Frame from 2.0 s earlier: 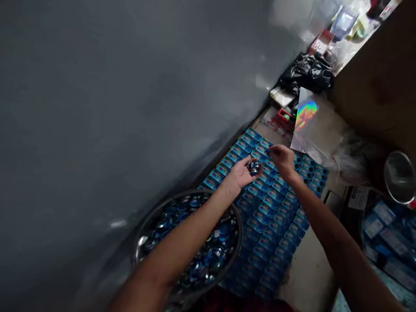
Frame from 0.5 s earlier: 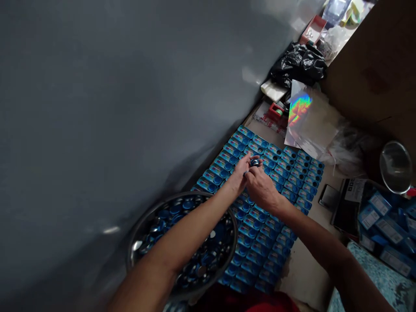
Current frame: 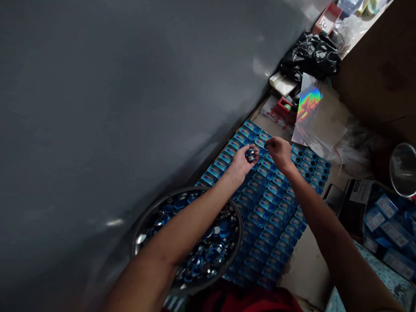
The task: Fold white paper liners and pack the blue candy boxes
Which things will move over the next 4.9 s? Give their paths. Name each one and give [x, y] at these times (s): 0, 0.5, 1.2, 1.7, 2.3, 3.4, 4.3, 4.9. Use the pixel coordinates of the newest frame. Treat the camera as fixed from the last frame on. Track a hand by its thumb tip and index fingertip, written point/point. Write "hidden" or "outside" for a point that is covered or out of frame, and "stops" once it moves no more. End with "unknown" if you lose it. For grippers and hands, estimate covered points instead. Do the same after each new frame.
handful of blue and silver caps: [251, 155] [251, 161] [258, 160] [263, 160] [268, 173] hidden hidden [284, 160]
right hand: [266, 147]/[262, 144] [267, 147]/[269, 140] [279, 170]/[280, 169] [287, 150]/[286, 146] [276, 167]/[273, 166] [281, 156]/[283, 151] [299, 159]/[297, 156] [298, 155]/[303, 146]

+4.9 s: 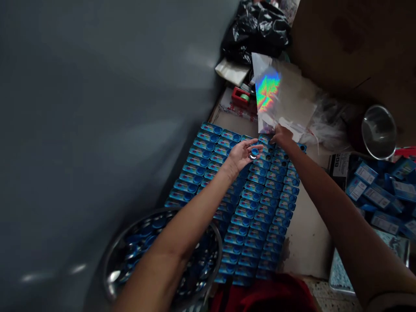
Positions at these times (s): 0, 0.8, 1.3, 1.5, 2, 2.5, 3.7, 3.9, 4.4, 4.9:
handful of blue and silver caps: [254, 154] [254, 167] [253, 164] [254, 168] hidden hidden hidden hidden hidden hidden
handful of blue and silver caps: hidden hidden hidden hidden hidden hidden [264, 200] [264, 189] [268, 178] [281, 178]
left hand: [252, 141]/[258, 141] [254, 154]/[260, 156] [250, 154]/[256, 154] [255, 156]/[259, 158] [161, 209]/[164, 202] [197, 232]/[192, 227] [266, 187]/[263, 189] [265, 183]/[267, 180] [267, 170]/[273, 164] [283, 169]/[283, 166]
right hand: [271, 144]/[275, 133] [275, 149]/[273, 148] [266, 149]/[264, 147] [258, 166]/[253, 166] [273, 153]/[272, 152] [270, 156]/[275, 152] [293, 149]/[290, 146] [292, 140]/[288, 138] [287, 142]/[288, 140] [285, 168]/[284, 164]

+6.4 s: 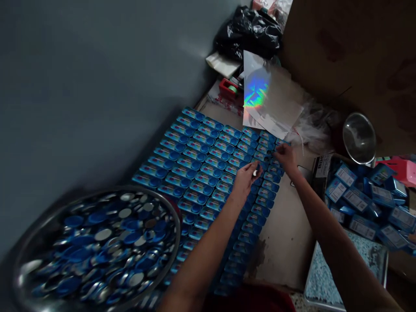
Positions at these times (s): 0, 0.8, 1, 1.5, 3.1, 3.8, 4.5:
handful of blue and silver caps: [256, 172] [254, 182] [258, 182] [247, 171] [269, 154] [274, 169] [269, 168]
left hand: [258, 163]/[259, 163] [258, 178]/[257, 175] [263, 178]/[262, 175] [248, 162]/[254, 157] [273, 152]/[275, 144] [281, 165]/[282, 159] [273, 168]/[276, 157]
right hand: [273, 154]/[273, 151] [258, 173]/[253, 174] [263, 179]/[256, 174] [270, 156]/[268, 155] [286, 146]/[288, 143] [288, 159]/[287, 157] [282, 155]/[280, 152]

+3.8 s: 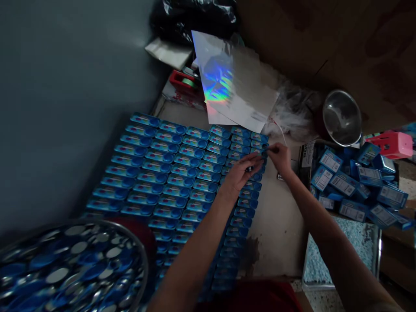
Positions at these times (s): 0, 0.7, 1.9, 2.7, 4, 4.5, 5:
steel bowl of blue caps: [64, 277] [64, 277] [64, 277] [64, 277] [53, 306] [134, 227] [281, 95]
handful of blue and silver caps: [250, 168] [244, 169] [241, 176] [235, 174] hidden hidden hidden
left hand: [256, 163]/[258, 155] [248, 168]/[251, 155] [237, 161]/[251, 162] [230, 166]/[236, 165] unknown
right hand: [267, 154]/[266, 152] [259, 151]/[257, 147] [245, 178]/[246, 174] unknown

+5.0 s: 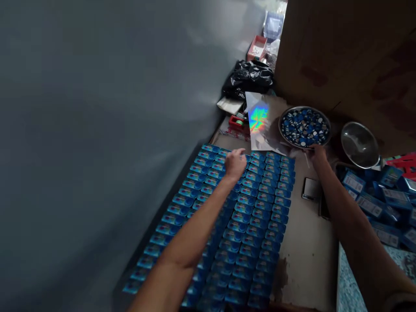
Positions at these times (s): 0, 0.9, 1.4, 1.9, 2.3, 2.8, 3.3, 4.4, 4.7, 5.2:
blue candy box: hidden hidden hidden hidden hidden [284, 161] [292, 164] [258, 141] [243, 144] hidden
left hand: [250, 155]/[252, 151] [259, 157]/[256, 154] [259, 158]/[257, 153] [274, 157]/[274, 153] [273, 154]/[275, 153] [250, 148]/[251, 146] [277, 155]/[279, 154] [235, 141]/[234, 138] [233, 144]/[231, 145] [242, 140]/[245, 142]
right hand: [308, 145]/[312, 144] [299, 156]/[295, 158] [292, 163]/[292, 160] [286, 159]/[284, 159] [287, 159]/[285, 160] [287, 158]/[284, 160] [299, 162]/[296, 164] [263, 146]/[264, 136] [244, 146]/[243, 138] [261, 137]/[260, 136]

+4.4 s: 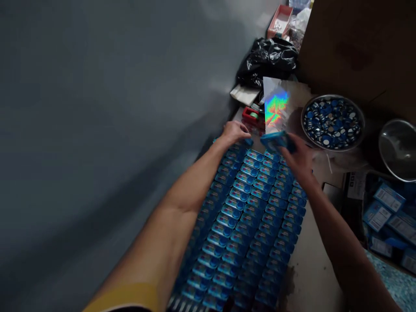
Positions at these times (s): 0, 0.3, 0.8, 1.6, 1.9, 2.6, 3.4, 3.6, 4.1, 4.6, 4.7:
blue candy box: [276, 141] [257, 141] hidden hidden hidden hidden hidden hidden hidden hidden hidden
blue candy box: [402, 230] [402, 230] [402, 230] [402, 230] [409, 232] [391, 281] [380, 277] [379, 295] [378, 290] [387, 294] [390, 297]
left hand: [249, 136]/[248, 133] [246, 139]/[244, 141] [257, 136]/[260, 137] [295, 176]/[291, 172] [401, 236]/outside [401, 302]/[402, 272] [392, 285]/[377, 264] [392, 290]/[374, 274] [387, 285]/[379, 280] [391, 308]/[389, 289] [391, 304]/[396, 296]
right hand: [282, 147]/[283, 135] [259, 143]/[258, 134] [279, 135]/[278, 132] [364, 252]/[362, 243] outside [393, 278]/[414, 286] outside/[410, 300] outside outside outside outside

